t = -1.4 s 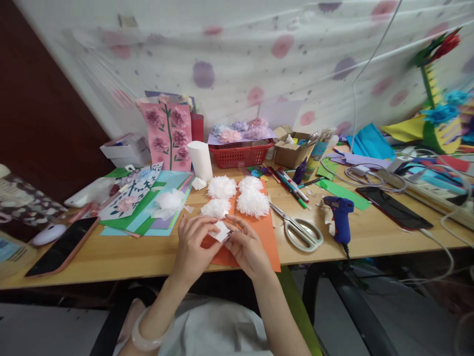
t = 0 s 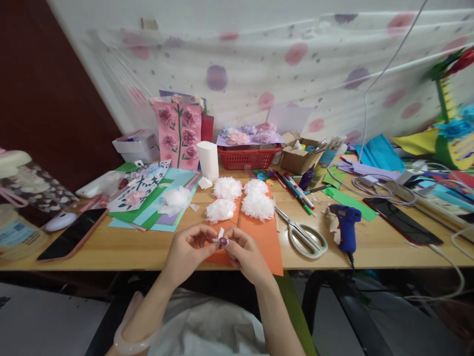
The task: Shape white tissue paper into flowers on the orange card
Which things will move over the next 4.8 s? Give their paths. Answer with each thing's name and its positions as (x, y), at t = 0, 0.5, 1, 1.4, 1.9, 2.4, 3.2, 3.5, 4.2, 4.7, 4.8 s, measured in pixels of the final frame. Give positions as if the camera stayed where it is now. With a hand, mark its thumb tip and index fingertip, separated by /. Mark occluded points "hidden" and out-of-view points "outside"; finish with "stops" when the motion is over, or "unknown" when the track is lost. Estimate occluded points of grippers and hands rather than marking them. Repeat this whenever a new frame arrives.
left hand: (220, 242)/(216, 238) (219, 246)/(207, 246) (220, 240)/(211, 230) (219, 243)/(212, 231) (220, 249)/(212, 238) (210, 245)/(218, 241) (210, 236)/(209, 232) (205, 234)/(207, 232) (209, 237)/(207, 229) (213, 234)/(203, 225) (210, 232)/(199, 223)
right hand: (220, 237)/(224, 245) (221, 234)/(218, 235) (224, 232)/(225, 240) (223, 233)/(225, 242) (218, 245)/(221, 255) (219, 241)/(218, 252) (219, 242)/(219, 249) (219, 244)/(219, 248) (221, 239)/(219, 246) (219, 242)/(221, 248) (219, 242)/(223, 249)

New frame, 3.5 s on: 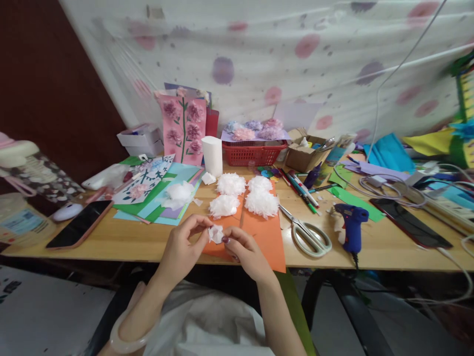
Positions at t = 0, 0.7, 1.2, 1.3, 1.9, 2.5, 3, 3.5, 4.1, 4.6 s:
left hand: (209, 229)/(211, 227) (213, 231)/(211, 224) (216, 229)/(207, 220) (214, 227)/(203, 218) (210, 229)/(218, 229) (218, 235)/(227, 229) (217, 232)/(223, 228) (215, 232)/(223, 230) (217, 233)/(218, 226) (215, 236)/(223, 231)

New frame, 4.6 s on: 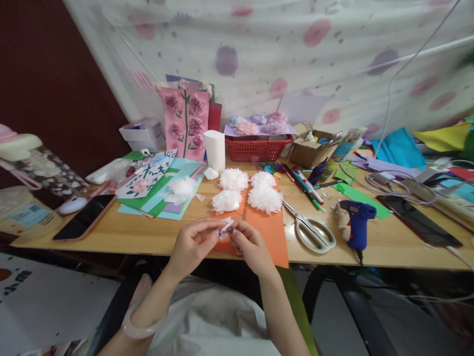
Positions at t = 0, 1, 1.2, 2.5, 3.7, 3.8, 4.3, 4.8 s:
small white tissue paper piece: (226, 227) (229, 226) (226, 228) (223, 226) (211, 209) (195, 189) (184, 179) hidden
left hand: (218, 231)/(226, 226) (223, 236)/(228, 225) (220, 231)/(227, 224) (224, 229)/(221, 215) (204, 201)/(199, 192) (191, 185)/(187, 178) (192, 182)/(195, 178) (242, 229)/(249, 230)
right hand: (229, 227)/(227, 236) (228, 225)/(227, 235) (228, 225)/(225, 235) (223, 229)/(223, 235) (226, 225)/(223, 228) (230, 220)/(225, 226) (248, 210)/(238, 212) (259, 205)/(240, 208)

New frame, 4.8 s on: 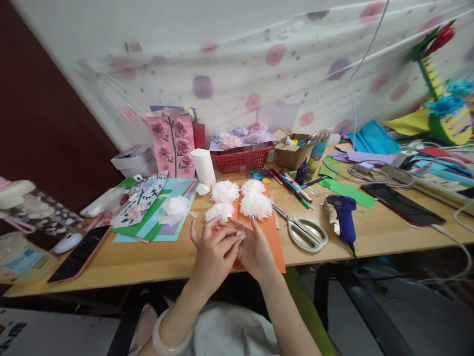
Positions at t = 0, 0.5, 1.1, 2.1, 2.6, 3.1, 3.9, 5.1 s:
small white tissue paper piece: (241, 235) (222, 229) (218, 236) (215, 242) (214, 239) (213, 241) (216, 243) (212, 240)
left hand: (236, 240)/(243, 240) (216, 225)/(213, 221) (213, 238)/(205, 241) (214, 240)/(211, 228) (213, 234)/(209, 237) (211, 237)/(210, 237) (207, 239)/(209, 250) (209, 234)/(210, 229)
right hand: (247, 214)/(231, 220) (227, 232)/(228, 234) (225, 233)/(222, 235) (222, 237)/(223, 241) (219, 241)/(219, 244) (217, 242)/(219, 243) (219, 243)/(223, 245) (221, 238)/(230, 237)

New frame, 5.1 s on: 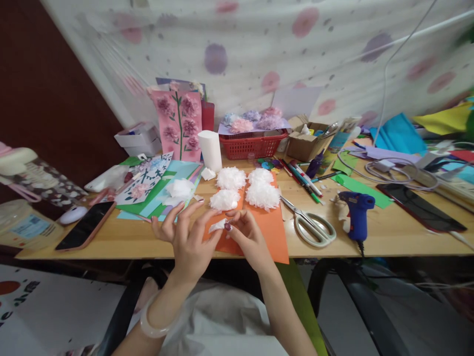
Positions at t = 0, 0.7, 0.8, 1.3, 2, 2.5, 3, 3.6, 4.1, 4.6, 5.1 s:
left hand: (215, 219)/(216, 214) (215, 219)/(215, 210) (215, 219)/(214, 209) (219, 221)/(222, 223) (220, 221)/(225, 218) (218, 223)/(226, 220) (218, 224)/(226, 222) (217, 225)/(226, 223) (218, 224)/(225, 220) (217, 225)/(224, 221) (218, 228)/(228, 223)
right hand: (227, 225)/(235, 224) (225, 225)/(230, 219) (225, 224)/(231, 224) (227, 225)/(223, 232) stops

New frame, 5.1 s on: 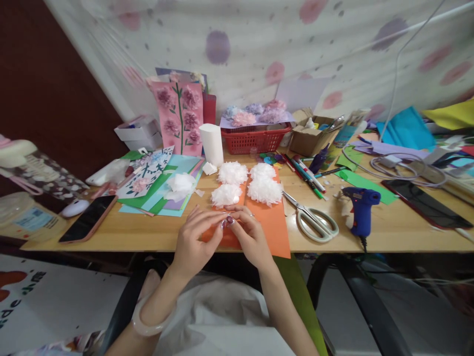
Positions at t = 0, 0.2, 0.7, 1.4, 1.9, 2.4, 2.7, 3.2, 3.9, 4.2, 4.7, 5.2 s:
small white tissue paper piece: (225, 222) (225, 219) (225, 219) (221, 222) (220, 223) (222, 222) (223, 222) (222, 223) (222, 223) (218, 219) (217, 220) (216, 216)
left hand: (219, 223)/(230, 217) (218, 222)/(228, 218) (220, 223)/(228, 218) (215, 223)/(223, 222) (213, 224)/(218, 225) (214, 227)/(215, 226) (213, 226)/(222, 225) (214, 226)/(223, 227) (214, 224)/(218, 225) (211, 219)/(210, 215) (211, 218)/(208, 215) (207, 214)/(206, 211)
right hand: (230, 217)/(223, 223) (230, 218)/(220, 223) (228, 219)/(222, 224) (224, 224)/(218, 226) (224, 225)/(217, 227) (227, 224)/(216, 226) (227, 224)/(215, 227) (226, 225)/(215, 227) (226, 225)/(216, 228) (225, 225)/(215, 229) (225, 224)/(218, 230) (224, 223)/(220, 230)

